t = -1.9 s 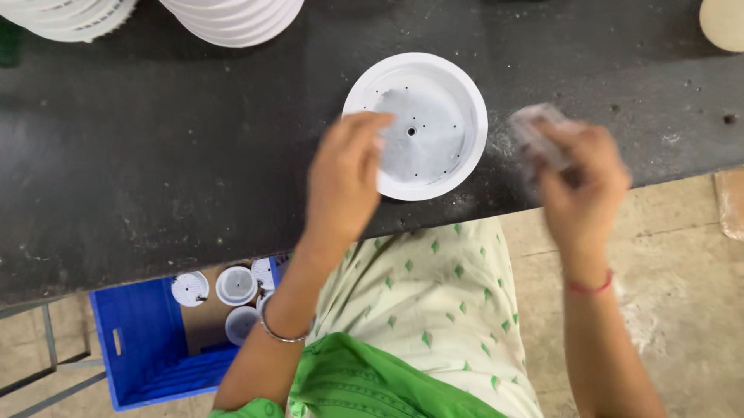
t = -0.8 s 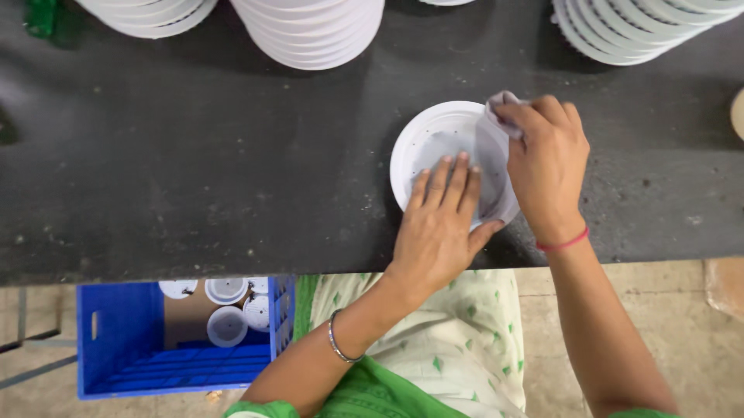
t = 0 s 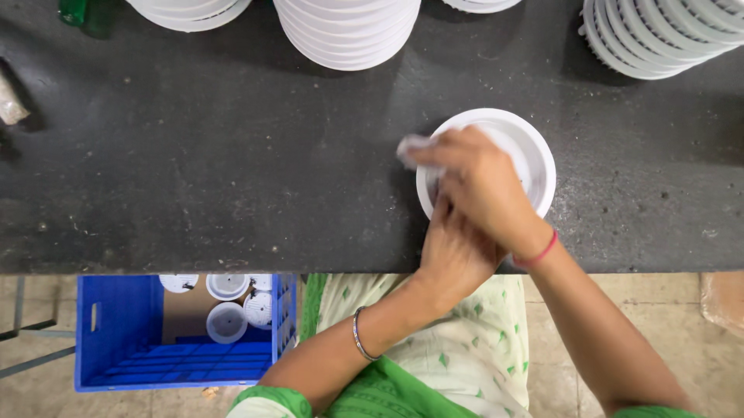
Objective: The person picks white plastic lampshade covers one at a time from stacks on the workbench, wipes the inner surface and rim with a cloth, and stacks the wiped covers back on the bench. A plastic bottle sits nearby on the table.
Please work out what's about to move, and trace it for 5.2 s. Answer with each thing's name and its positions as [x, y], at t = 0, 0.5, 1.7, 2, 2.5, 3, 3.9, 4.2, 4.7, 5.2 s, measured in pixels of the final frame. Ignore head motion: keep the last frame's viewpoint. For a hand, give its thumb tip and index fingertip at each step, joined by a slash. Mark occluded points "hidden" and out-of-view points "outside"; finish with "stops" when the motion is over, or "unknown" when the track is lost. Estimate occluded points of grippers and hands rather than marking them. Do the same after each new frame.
small grey wiping cloth: [416, 150] [430, 121] [424, 203] [441, 236] [436, 242] [546, 223] [468, 121] [531, 140] [510, 109] [439, 123]
left hand: [512, 239]/[500, 194] [516, 234]/[498, 186] [424, 197]/[422, 190] [495, 163]/[469, 170] [500, 154]/[454, 182] [495, 175]/[464, 195] [499, 205]/[477, 183] [499, 208]/[477, 183] [515, 220]/[477, 179] [512, 233]/[477, 185]
right hand: [451, 175]/[416, 152] [450, 141]/[423, 122] [453, 210]/[421, 202] [483, 246]/[441, 241] [471, 252]/[439, 247] [577, 243]/[534, 226] [496, 121]/[469, 131] [552, 144]/[519, 140] [527, 122]/[502, 104] [464, 147]/[432, 128]

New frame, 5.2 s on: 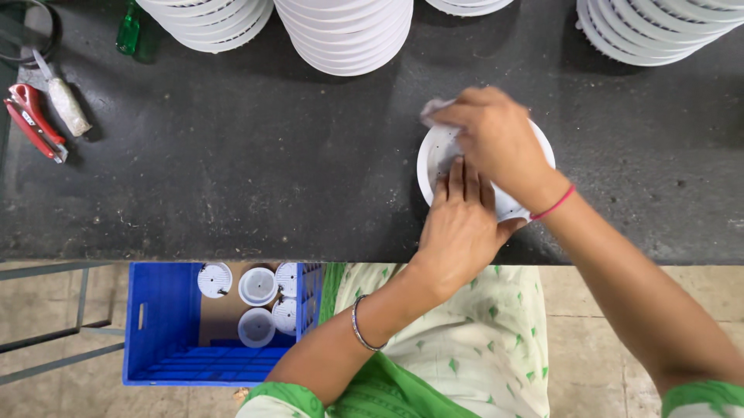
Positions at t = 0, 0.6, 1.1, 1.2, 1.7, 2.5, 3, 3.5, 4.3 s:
small grey wiping cloth: [438, 114] [643, 112] [681, 146] [678, 145] [665, 142] [652, 137] stops
round white plastic lampshade cover: [486, 168] [487, 167] [487, 167] [487, 167] [488, 169] outside outside stops
round white plastic lampshade cover: hidden hidden hidden hidden hidden outside outside outside [671, 4]
left hand: [518, 220]/[481, 174] [454, 196]/[444, 163] [402, 165]/[403, 161] [408, 165]/[404, 163] [425, 168]/[418, 172] outside outside outside [573, 87]/[570, 63]
right hand: [464, 136]/[432, 119] [640, 122]/[659, 85] [678, 146]/[699, 133] [676, 146]/[698, 135] [663, 146]/[688, 127] [651, 141]/[670, 120] [653, 143]/[671, 121] [651, 143]/[667, 122] [650, 143]/[665, 124]

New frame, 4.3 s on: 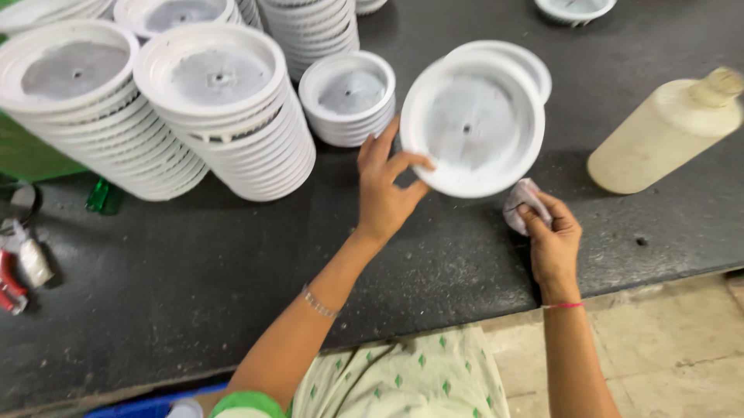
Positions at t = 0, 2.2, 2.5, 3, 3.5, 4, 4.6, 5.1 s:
small grey wiping cloth: [524, 206] hidden hidden hidden hidden [541, 226] [489, 272] [360, 304]
round white plastic lampshade cover: [471, 124] [388, 259] [388, 259] [388, 259] [388, 259] [388, 259] [388, 259] [411, 253]
cream plastic bottle: [663, 135] hidden [741, 157] [674, 168] [614, 177] stops
left hand: [436, 181]/[424, 167] [309, 260]/[299, 244] [309, 260]/[300, 244] [304, 263]/[298, 248] [303, 263]/[298, 248] [303, 262]/[297, 246] [342, 256]/[338, 242] [385, 220]/[386, 202]

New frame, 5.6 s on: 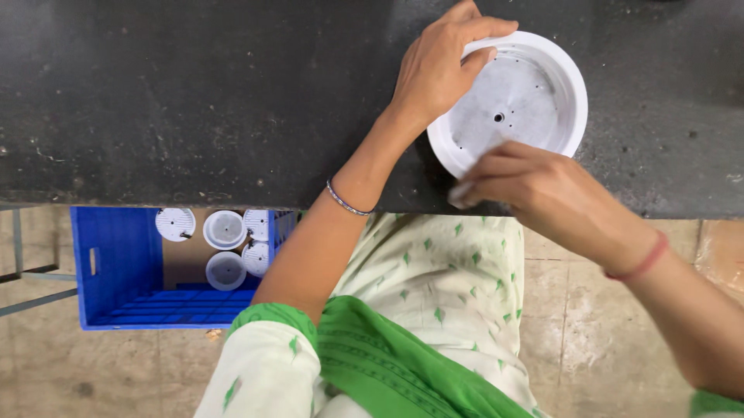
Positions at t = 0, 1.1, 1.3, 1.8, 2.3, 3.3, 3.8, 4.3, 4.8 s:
small grey wiping cloth: [465, 193] [534, 174] [509, 187] [500, 180] [526, 166] [657, 140] [575, 112] [445, 38] [468, 24]
left hand: [492, 50]/[509, 23] [496, 91]/[491, 93] [507, 143]/[493, 147] [513, 140]/[497, 143] [513, 141]/[497, 140] [510, 146]/[496, 138] [521, 178]/[506, 148] [525, 189]/[509, 160] [528, 186]/[514, 154]
right hand: [508, 195]/[463, 196] [540, 203]/[521, 180] [513, 221]/[500, 195] [513, 198]/[506, 170] [528, 182]/[527, 157] [644, 152]/[649, 128] [578, 131]/[570, 108] [470, 55]/[453, 42] [473, 51]/[456, 37]

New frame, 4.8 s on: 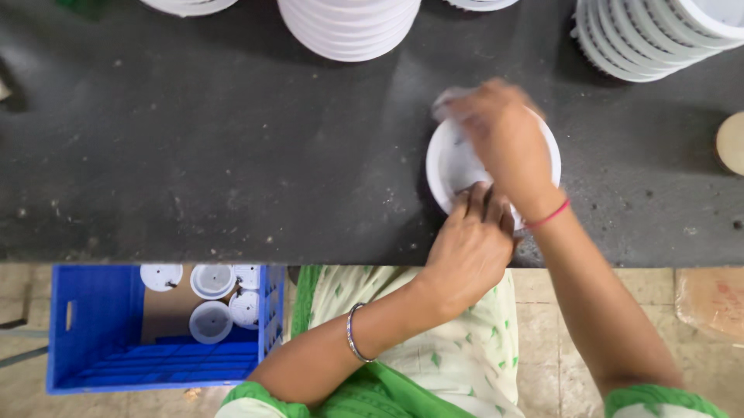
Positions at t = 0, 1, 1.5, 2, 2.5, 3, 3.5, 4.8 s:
small grey wiping cloth: [453, 104] [540, 226] [466, 114] [527, 194] [676, 186] [676, 176] [676, 176] [657, 173]
round white plastic lampshade cover: [493, 166] [505, 163] [500, 163] [495, 162] [501, 161] [498, 163] [508, 162] outside
left hand: [514, 240]/[499, 210] [403, 247]/[399, 220] [517, 223]/[497, 195] [505, 208]/[488, 201] [405, 135]/[404, 122] [426, 148]/[425, 148] [452, 158]/[440, 146] outside
right hand: [459, 126]/[444, 115] [563, 234]/[531, 223] [496, 114]/[473, 122] [546, 212]/[540, 196] [663, 198]/[682, 185] [668, 176]/[689, 173] [668, 175]/[688, 169] [648, 172]/[669, 158]

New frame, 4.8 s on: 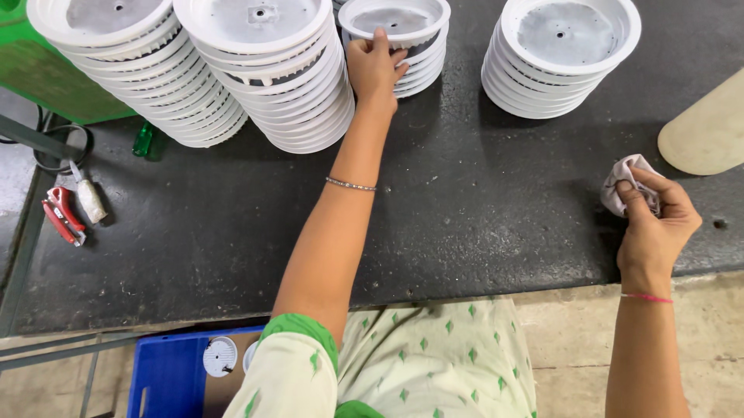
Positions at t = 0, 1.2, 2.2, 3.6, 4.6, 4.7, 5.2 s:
small grey wiping cloth: [628, 186] [625, 186] [584, 189] [413, 146] [394, 217] [412, 222] [512, 249]
round white plastic lampshade cover: [568, 29] [570, 25] [436, 204] [462, 199] [444, 204] [447, 206] [450, 213]
left hand: [379, 26]/[385, 41] [529, 19]/[511, 20] [440, 232]/[440, 208] [483, 240]/[468, 211] [358, 200]/[372, 198] [400, 186]/[411, 197] [446, 198]/[429, 229]
right hand: [618, 186]/[633, 170] [615, 185]/[626, 171] [579, 197]/[580, 181] [414, 159]/[399, 149] [418, 226]/[392, 222] [429, 239]/[401, 232] [553, 253]/[509, 247]

